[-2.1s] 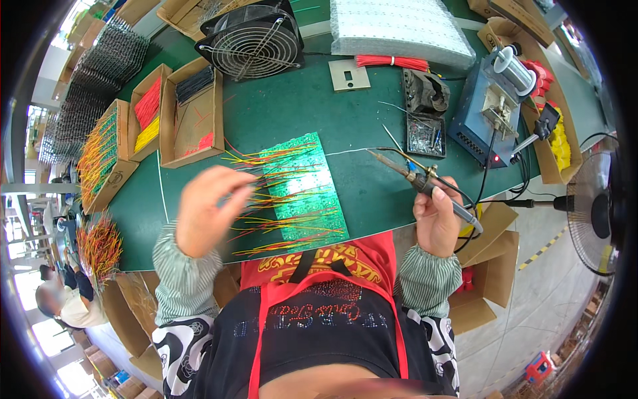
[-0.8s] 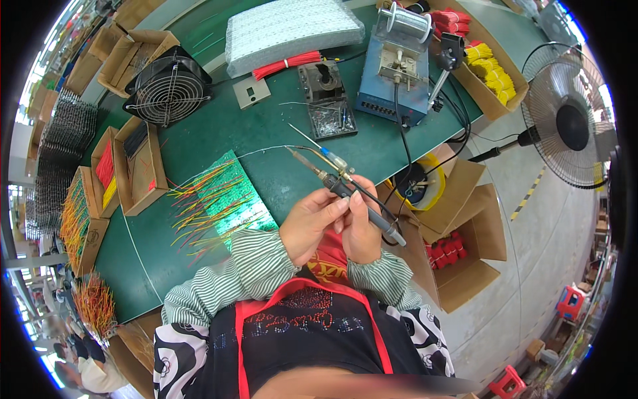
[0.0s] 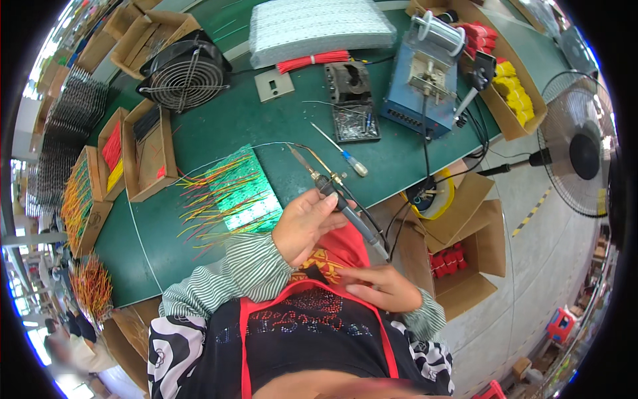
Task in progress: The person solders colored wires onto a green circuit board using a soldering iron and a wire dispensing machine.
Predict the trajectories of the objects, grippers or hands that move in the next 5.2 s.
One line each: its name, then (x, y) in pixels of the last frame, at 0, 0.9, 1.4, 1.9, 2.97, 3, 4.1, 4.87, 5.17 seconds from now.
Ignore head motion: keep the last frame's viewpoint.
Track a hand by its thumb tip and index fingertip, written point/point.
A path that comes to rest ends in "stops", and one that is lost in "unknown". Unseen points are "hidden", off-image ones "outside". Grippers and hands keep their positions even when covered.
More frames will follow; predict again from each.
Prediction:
soldering iron with solder feed tube: (330, 193) (335, 209) (337, 214) (336, 212) (345, 194) (345, 194) (342, 198) stops
screwdriver with blue and clear handle: (341, 151) (371, 160) (442, 165) (446, 158) (437, 149) (437, 148) (434, 149) stops
left hand: (332, 198)/(347, 195) (339, 220)/(349, 219) (337, 223)/(349, 218) (334, 223)/(348, 212) (345, 206)/(356, 206) (344, 207)/(356, 207) (339, 208)/(352, 204) stops
right hand: (354, 292)/(349, 265) (384, 181)/(392, 182) (448, 186)/(448, 178) (452, 177)/(449, 167) (442, 165)/(432, 162) (442, 166)/(432, 162) (437, 167)/(427, 166) unknown

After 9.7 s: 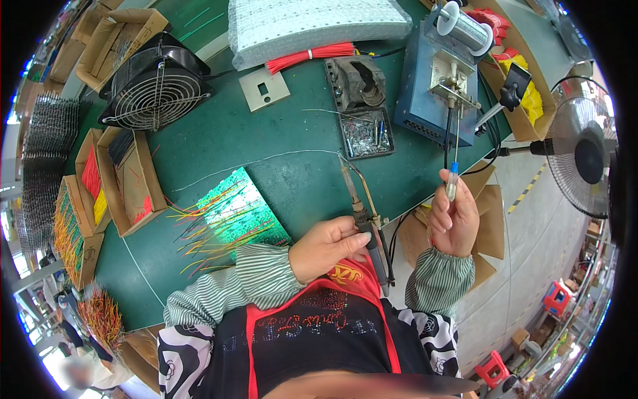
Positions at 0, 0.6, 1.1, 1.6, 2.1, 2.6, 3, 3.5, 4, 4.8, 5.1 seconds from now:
soldering iron with solder feed tube: (364, 221) (360, 225) (359, 224) (359, 223) (359, 222) (366, 200) (373, 182) (368, 174) (367, 172) (367, 171) (363, 167)
screwdriver with blue and clear handle: (455, 160) (453, 161) (454, 160) (451, 162) (451, 158) (445, 163) (441, 172) (440, 180) (441, 182) stops
right hand: (459, 184)/(443, 171) (463, 182)/(442, 169) (466, 181)/(445, 167) (459, 182)/(442, 168) (459, 178)/(442, 166) (453, 183)/(436, 175) (449, 189)/(432, 183) (447, 194)/(431, 190) (447, 194)/(430, 191) (448, 194)/(433, 190) (450, 194)/(435, 190)

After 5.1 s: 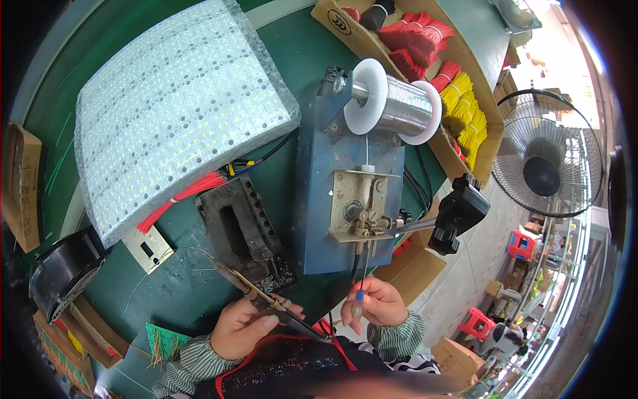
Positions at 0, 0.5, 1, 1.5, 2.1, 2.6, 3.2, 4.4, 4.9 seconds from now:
soldering iron with solder feed tube: (270, 307) (267, 304) (267, 304) (266, 302) (266, 301) (264, 300) (266, 301) (281, 298) (285, 297)
screwdriver with blue and clear handle: (362, 285) (364, 286) (364, 287) (365, 289) (364, 287) (365, 289) (334, 300) (325, 297) (323, 298)
left hand: (273, 320)/(286, 301) (270, 318)/(284, 301) (270, 318)/(283, 300) (271, 317)/(284, 300) (270, 316)/(285, 298) (270, 315)/(285, 299) (269, 315)/(281, 297) (286, 320)/(298, 299) (287, 319)/(299, 299)
right hand: (367, 297)/(351, 297) (369, 296)/(352, 297) (369, 299)/(353, 299) (368, 306)/(359, 295) (367, 307)/(365, 294) (367, 309)/(366, 298) (340, 315)/(341, 305) (329, 309)/(334, 300) (327, 308)/(332, 299)

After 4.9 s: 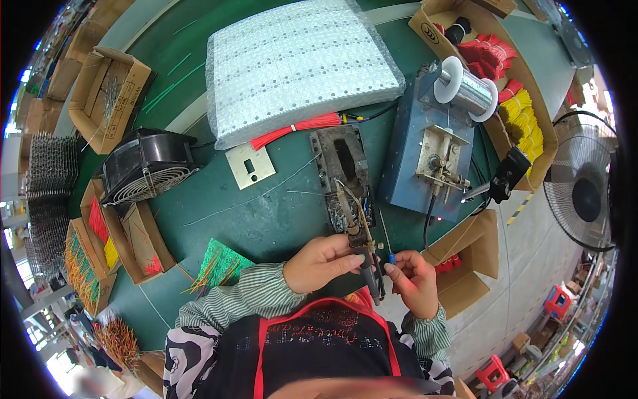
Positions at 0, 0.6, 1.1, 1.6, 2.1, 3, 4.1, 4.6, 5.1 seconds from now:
soldering iron with solder feed tube: (359, 240) (358, 240) (358, 240) (354, 241) (353, 242) (350, 242) (345, 243) stops
screwdriver with blue and clear handle: (390, 252) (384, 244) stops
left hand: (355, 260)/(369, 247) (356, 259)/(370, 246) (355, 258)/(369, 246) (351, 258)/(364, 246) (352, 258)/(365, 246) (349, 257)/(364, 249) (343, 256)/(353, 245) stops
right hand: (389, 267)/(394, 262) (382, 263)/(392, 252) (380, 265)/(394, 250) (380, 266)/(392, 251) (461, 229)/(469, 218) (462, 193)/(469, 183) (467, 202)/(465, 182) stops

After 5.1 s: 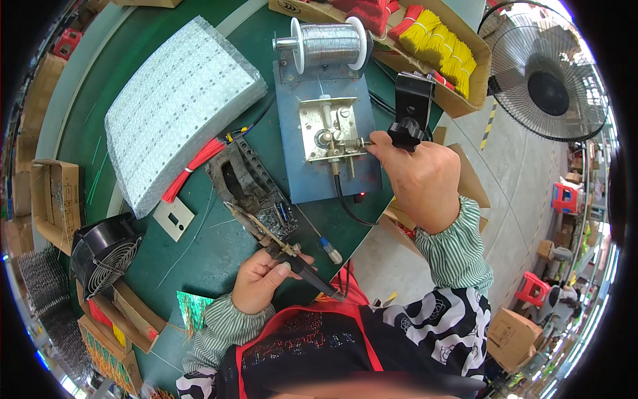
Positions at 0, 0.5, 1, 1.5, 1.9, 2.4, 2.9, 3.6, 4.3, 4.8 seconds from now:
right hand: (392, 158)/(378, 141) (391, 158)/(377, 140) (389, 157)/(379, 142) (392, 161)/(382, 145) (391, 161)/(389, 152) (391, 160)/(388, 151) (384, 149)/(382, 138) (383, 149)/(380, 136) (385, 151)/(380, 139) (389, 157)/(381, 139)

